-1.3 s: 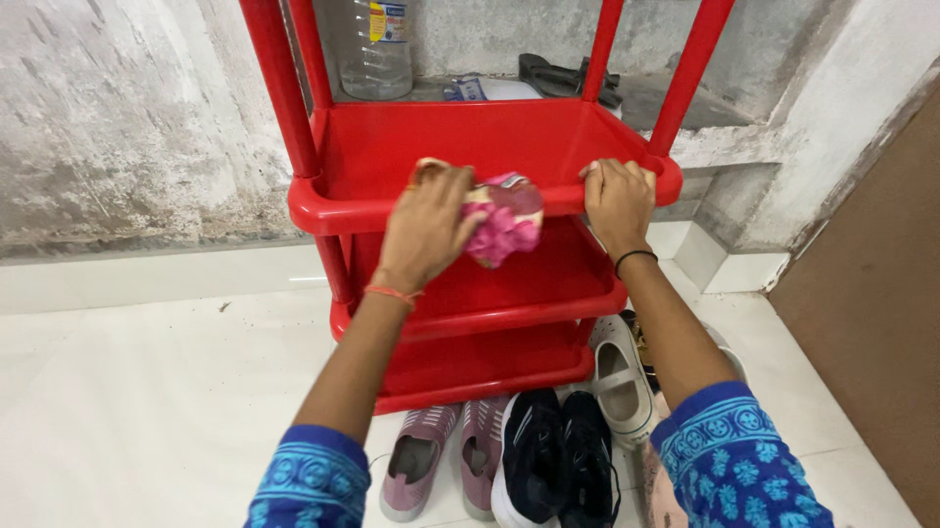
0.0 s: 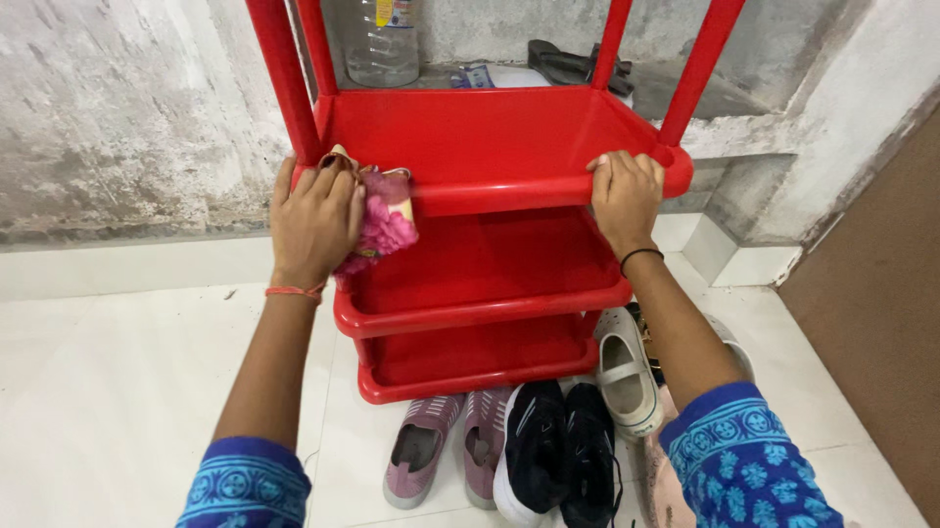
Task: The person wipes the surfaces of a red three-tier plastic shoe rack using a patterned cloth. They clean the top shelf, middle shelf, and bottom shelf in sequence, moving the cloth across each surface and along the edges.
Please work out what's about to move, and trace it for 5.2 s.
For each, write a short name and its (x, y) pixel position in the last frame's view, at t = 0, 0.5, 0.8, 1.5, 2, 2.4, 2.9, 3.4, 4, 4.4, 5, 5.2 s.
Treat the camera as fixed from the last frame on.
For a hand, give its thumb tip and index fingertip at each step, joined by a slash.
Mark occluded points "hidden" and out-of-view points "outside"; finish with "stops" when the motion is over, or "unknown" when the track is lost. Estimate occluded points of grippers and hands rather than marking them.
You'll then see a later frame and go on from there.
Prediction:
pink floral patterned cloth: (370, 211) (555, 202) (424, 209) (535, 209) (434, 201) (547, 200) (412, 210) (515, 204) (455, 209) (529, 209) (454, 211) (519, 205)
left hand: (363, 187)/(351, 188) (547, 204)/(540, 169) (419, 204)/(394, 167) (526, 201)/(506, 168) (423, 184)/(400, 170) (532, 209)/(542, 169) (413, 186)/(380, 179) (511, 197)/(483, 173) (454, 184)/(420, 178) (527, 203)/(507, 171) (458, 203)/(421, 177) (523, 215)/(493, 171)

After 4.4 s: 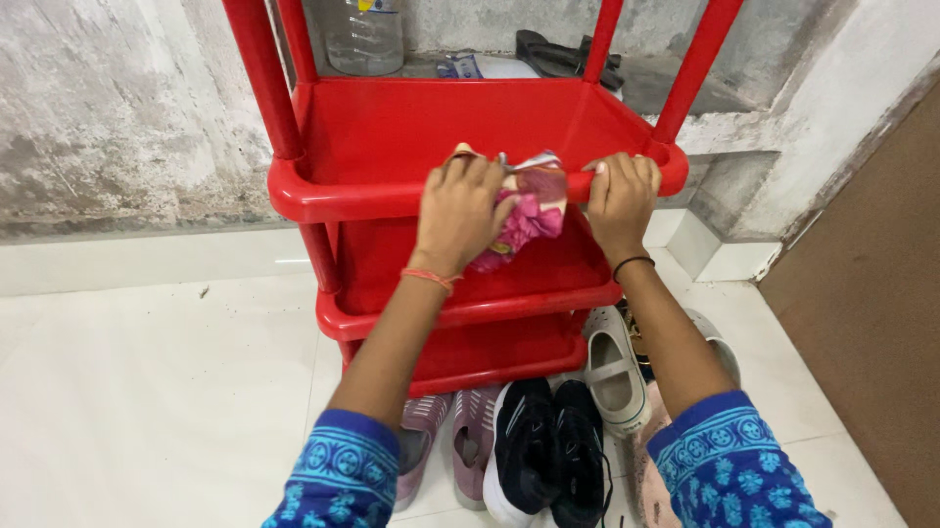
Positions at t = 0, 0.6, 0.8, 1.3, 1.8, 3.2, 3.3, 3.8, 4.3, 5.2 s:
pink floral patterned cloth: (517, 202) (440, 203) (507, 198) (394, 199) (463, 184) (544, 141) (557, 141) (728, 18) (666, 122) (341, 160)
left hand: (516, 196)/(495, 162) (444, 195)/(405, 167) (511, 208)/(481, 162) (391, 160)/(365, 177) (425, 147)/(409, 144) (376, 177)/(356, 170) (374, 176)/(355, 173) (374, 171)/(353, 176) (375, 168)/(354, 174) (290, 164)/(266, 122)
right hand: (602, 166)/(591, 172) (600, 165)/(589, 172) (600, 166)/(589, 171) (600, 167)/(589, 171) (439, 181)/(426, 141) (518, 156)/(523, 132) (547, 160)/(564, 145) (723, 27)/outside (643, 138)/(674, 131) (365, 160)/(371, 171)

